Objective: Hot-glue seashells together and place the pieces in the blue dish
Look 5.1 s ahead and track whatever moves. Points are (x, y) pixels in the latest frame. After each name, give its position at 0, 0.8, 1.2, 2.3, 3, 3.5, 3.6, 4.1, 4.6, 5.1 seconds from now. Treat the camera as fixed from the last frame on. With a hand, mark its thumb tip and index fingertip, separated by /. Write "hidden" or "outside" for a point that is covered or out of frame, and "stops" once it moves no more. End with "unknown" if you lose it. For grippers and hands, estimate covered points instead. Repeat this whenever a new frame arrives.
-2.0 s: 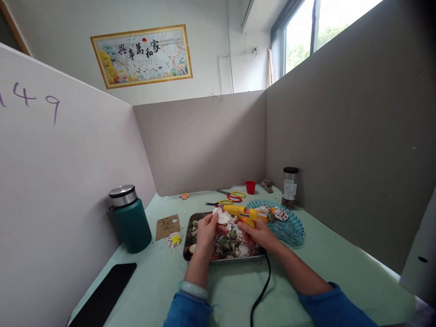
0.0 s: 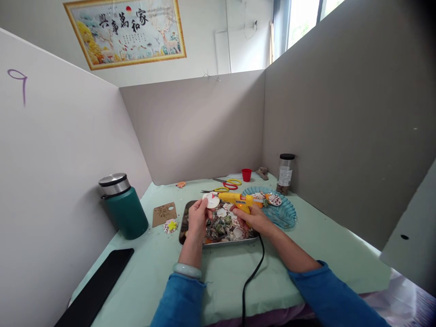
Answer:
left hand: (210, 198)/(211, 203) (211, 199)/(212, 203) (210, 199)/(210, 204) (213, 199)/(214, 204) (209, 198)/(211, 204) (209, 198)/(211, 203) (211, 198)/(213, 201) (219, 203)/(220, 204) (217, 202)/(218, 202) (214, 203)/(216, 204)

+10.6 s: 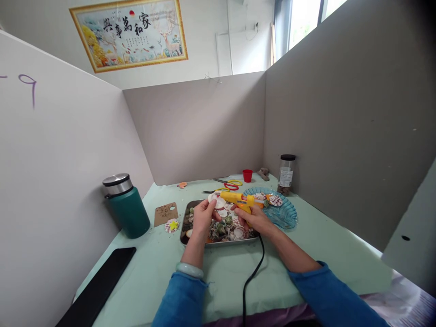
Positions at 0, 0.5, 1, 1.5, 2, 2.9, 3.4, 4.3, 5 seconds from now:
yellow hot glue gun: (240, 200) (242, 199) (242, 200) (242, 199) (230, 216) (228, 232) stops
white seashell piece with red mark: (216, 201) (214, 198) (214, 199) (215, 201) (200, 196) (204, 196) (213, 200) (219, 204) (218, 205)
left hand: (218, 199)/(220, 204) (213, 198)/(216, 201) (212, 198)/(214, 202) (214, 199)/(215, 204) (202, 196)/(202, 196) (206, 197)/(206, 196) (214, 200)/(214, 200) (220, 204)/(220, 203) (219, 199)/(219, 202)
right hand: (234, 209)/(233, 213) (237, 207)/(234, 211) (235, 208)/(235, 214) (236, 207)/(236, 215) (228, 226)/(229, 217) (224, 201)/(222, 203) stops

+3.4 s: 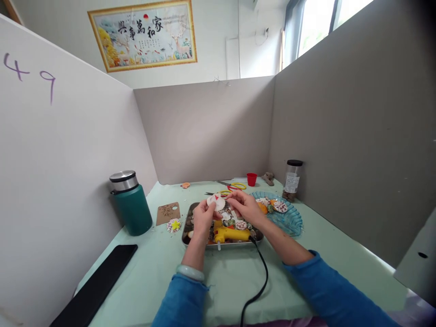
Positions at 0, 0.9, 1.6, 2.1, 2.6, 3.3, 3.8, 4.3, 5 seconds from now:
white seashell piece with red mark: (217, 202) (223, 206) (222, 207) (223, 207) stops
left hand: (218, 202)/(218, 202) (224, 206)/(224, 205) (224, 201)/(223, 204) (226, 202)/(224, 204) (228, 205)/(226, 205) (228, 205)/(226, 207) (229, 206)/(227, 202) (227, 207)/(229, 202) (228, 207)/(230, 204)
right hand: (229, 199)/(228, 200) (230, 200)/(230, 203) (230, 202)/(229, 203) (233, 202)/(234, 210) (234, 203)/(238, 212) (235, 204)/(239, 212) (237, 203)/(235, 208) stops

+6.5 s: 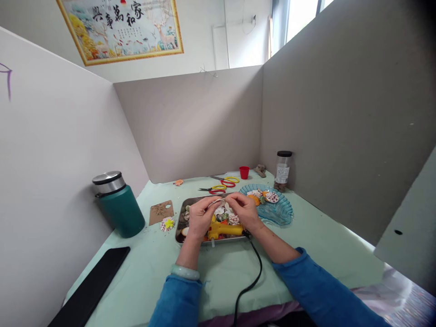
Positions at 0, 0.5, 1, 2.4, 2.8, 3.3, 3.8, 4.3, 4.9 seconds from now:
yellow hot glue gun: (224, 230) (224, 230) (234, 202) (224, 202) (224, 202) (225, 201) (227, 199) stops
white seashell piece with red mark: (217, 202) (203, 201) (201, 198) (202, 199) (202, 198) (203, 199) stops
left hand: (220, 203)/(221, 200) (203, 194)/(203, 195) (201, 193)/(201, 193) (209, 199)/(209, 194) (209, 200)/(209, 194) (209, 200)/(209, 194) (209, 200)/(210, 196) (209, 199)/(210, 196) (206, 197)/(208, 199)
right hand: (227, 199)/(226, 203) (221, 208)/(226, 214) (232, 203)/(228, 202) (219, 212)/(218, 210) (219, 212)/(218, 210) (220, 211)/(218, 209) (221, 209)/(220, 207) stops

